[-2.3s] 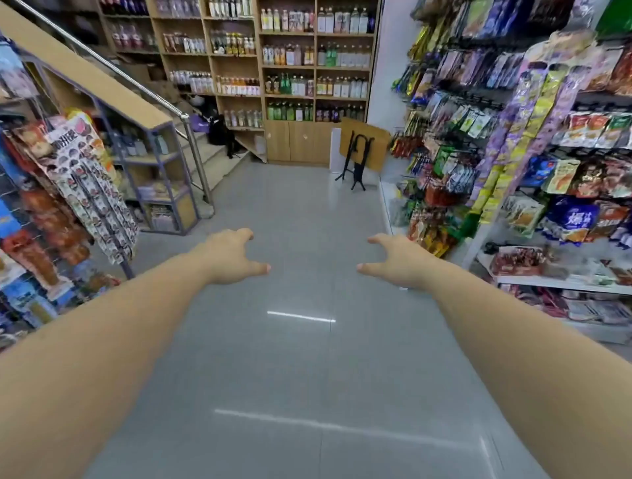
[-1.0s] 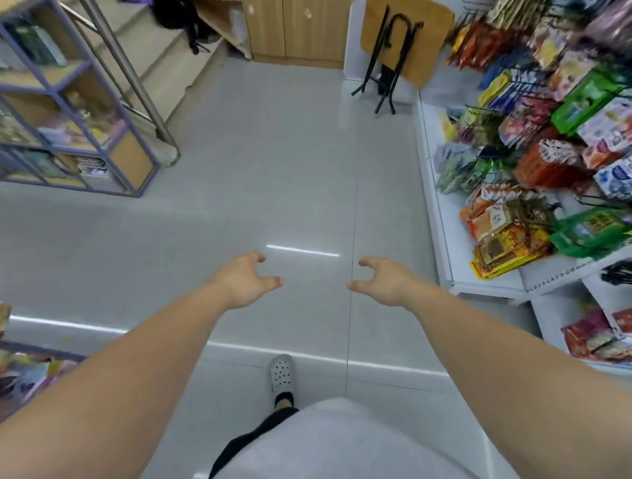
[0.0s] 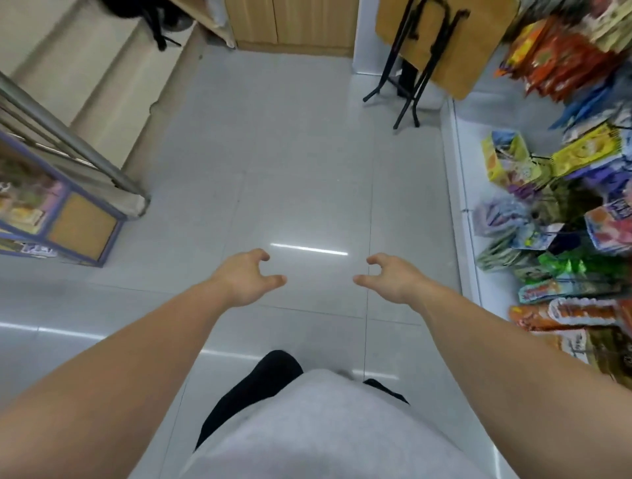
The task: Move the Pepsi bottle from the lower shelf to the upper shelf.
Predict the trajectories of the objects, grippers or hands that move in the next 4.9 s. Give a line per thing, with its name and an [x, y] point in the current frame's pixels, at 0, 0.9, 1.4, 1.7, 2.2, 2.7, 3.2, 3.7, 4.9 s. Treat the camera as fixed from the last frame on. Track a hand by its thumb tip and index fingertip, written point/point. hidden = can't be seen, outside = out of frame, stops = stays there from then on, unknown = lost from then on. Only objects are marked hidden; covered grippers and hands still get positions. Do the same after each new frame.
left hand: [285, 276]/[266, 256] [281, 54]/[271, 56] outside outside outside outside outside outside outside
right hand: [353, 276]/[367, 259] [330, 57]/[342, 63] outside outside outside outside outside outside outside

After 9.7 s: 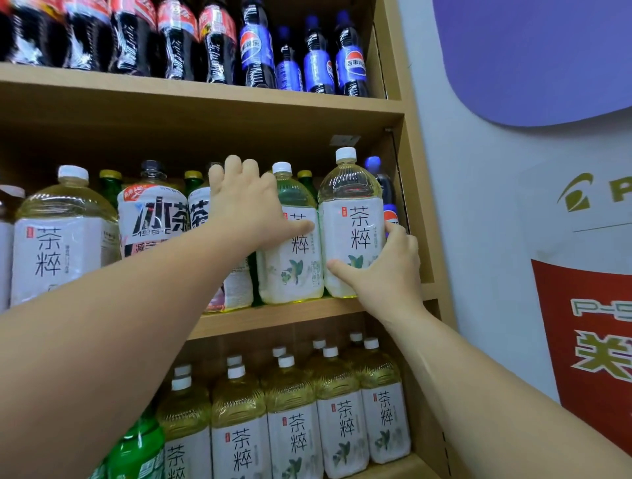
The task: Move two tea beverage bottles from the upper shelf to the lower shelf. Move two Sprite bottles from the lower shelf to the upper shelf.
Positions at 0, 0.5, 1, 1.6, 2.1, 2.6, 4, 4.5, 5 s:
yellow-green tea bottle with green bird label: [289, 239] [295, 227] [316, 266] outside [320, 457] [326, 446] [354, 421] stops
yellow-green tea bottle with green bird label: [352, 223] [371, 220] [437, 270] [423, 458] [403, 439] [403, 430] [405, 411] stops
green Sprite bottle with yellow cap: [138, 449] [138, 449] [138, 449] [138, 449] [138, 449] [138, 449] [138, 449] [138, 449] outside
left hand: [319, 224]/[262, 198] [326, 222]/[290, 167] [346, 261]/[292, 170] outside/[273, 405] [338, 452]/[295, 387] outside/[292, 420] outside/[314, 404] outside outside
right hand: [329, 260]/[379, 223] [338, 269]/[395, 215] [387, 323]/[451, 251] outside/[436, 426] outside/[420, 424] outside/[415, 439] [388, 478]/[411, 423] outside/[226, 471] outside/[174, 473]

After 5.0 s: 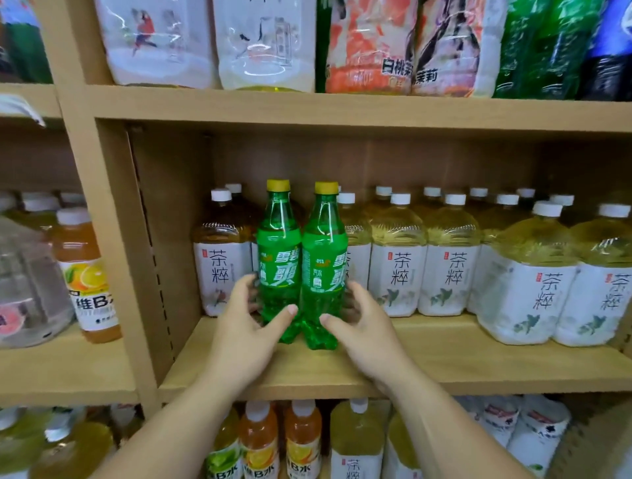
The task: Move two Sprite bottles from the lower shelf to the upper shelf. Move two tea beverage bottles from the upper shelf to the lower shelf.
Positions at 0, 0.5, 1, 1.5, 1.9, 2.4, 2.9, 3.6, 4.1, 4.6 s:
green Sprite bottle with yellow cap: [279, 262] [249, 263] [269, 281] outside outside outside outside outside outside outside
green Sprite bottle with yellow cap: [324, 265] [330, 265] [340, 275] [616, 229] outside outside outside outside outside outside
left hand: [293, 307]/[265, 275] [287, 315]/[269, 277] [293, 328]/[276, 283] [550, 326]/[515, 229] outside [612, 17]/[539, 13] [601, 47]/outside [582, 61]/outside outside [364, 59]/outside
right hand: [320, 314]/[340, 273] [315, 321]/[331, 290] [326, 332]/[344, 299] [573, 314]/[578, 271] outside outside/[621, 32] [623, 59]/outside [604, 67]/outside outside [467, 17]/outside

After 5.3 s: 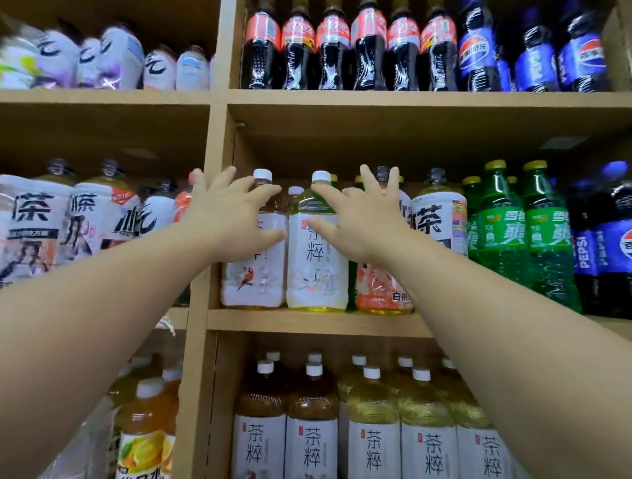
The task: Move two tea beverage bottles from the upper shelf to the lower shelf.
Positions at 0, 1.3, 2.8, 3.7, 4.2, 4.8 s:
amber tea bottle with red parrot label: [254, 247] [250, 223] outside [306, 454] stops
yellow tea bottle with crane label: [318, 247] [326, 225] outside outside outside [385, 461]
left hand: [288, 225]/[279, 177] [272, 230]/[244, 169] outside/[238, 414] outside/[294, 449] outside outside/[276, 457]
right hand: [306, 208]/[315, 177] [314, 231]/[328, 167] outside/[420, 411] outside/[427, 454] outside/[430, 474] outside/[405, 454]

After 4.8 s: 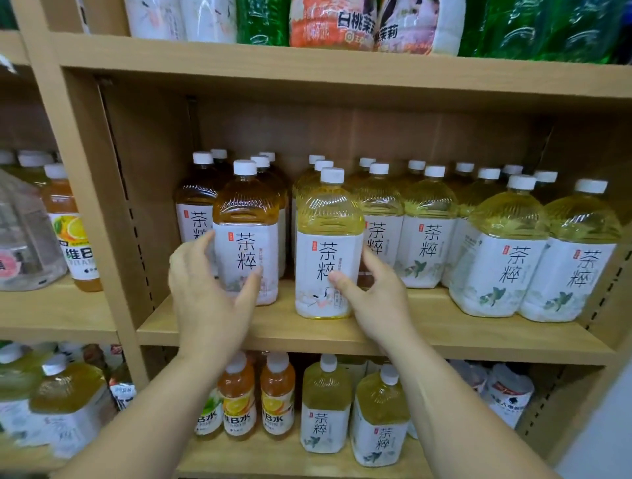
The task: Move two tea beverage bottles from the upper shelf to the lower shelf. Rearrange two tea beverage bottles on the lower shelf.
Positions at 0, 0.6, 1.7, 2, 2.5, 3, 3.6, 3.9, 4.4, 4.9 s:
yellow tea bottle with crane label: [329, 245] [320, 236] [310, 250] stops
yellow-green tea bottle with white label: [325, 405] [325, 405] [328, 401] [338, 403] [345, 397] [346, 392] [344, 384] stops
yellow-green tea bottle with white label: [380, 417] [380, 417] [379, 412] [384, 412] [388, 399] [395, 396] [389, 383] stops
white drink bottle with black cap: hidden hidden [429, 383] [429, 383] [429, 383] [429, 383] [434, 395] [432, 395] [440, 429] outside
white drink bottle with black cap: hidden [462, 390] [462, 390] [462, 390] [462, 390] [462, 390] [470, 397] [468, 397] [487, 433] outside
left hand: [254, 270]/[210, 234] [252, 274]/[236, 234] [334, 416]/[313, 381] [338, 406]/[320, 386] [345, 399]/[330, 378] [346, 406]/[326, 372] [451, 377]/[434, 376] [435, 373]/[428, 379] [449, 407]/[439, 393] [292, 477]/[293, 463]
right hand: [331, 271]/[347, 238] [321, 264]/[334, 238] [371, 432]/[411, 382] [365, 419]/[399, 386] [371, 406]/[403, 389] [404, 412]/[431, 386] [476, 385]/[493, 358] [463, 382]/[472, 382] [490, 415]/[495, 400] [408, 477]/[411, 468]

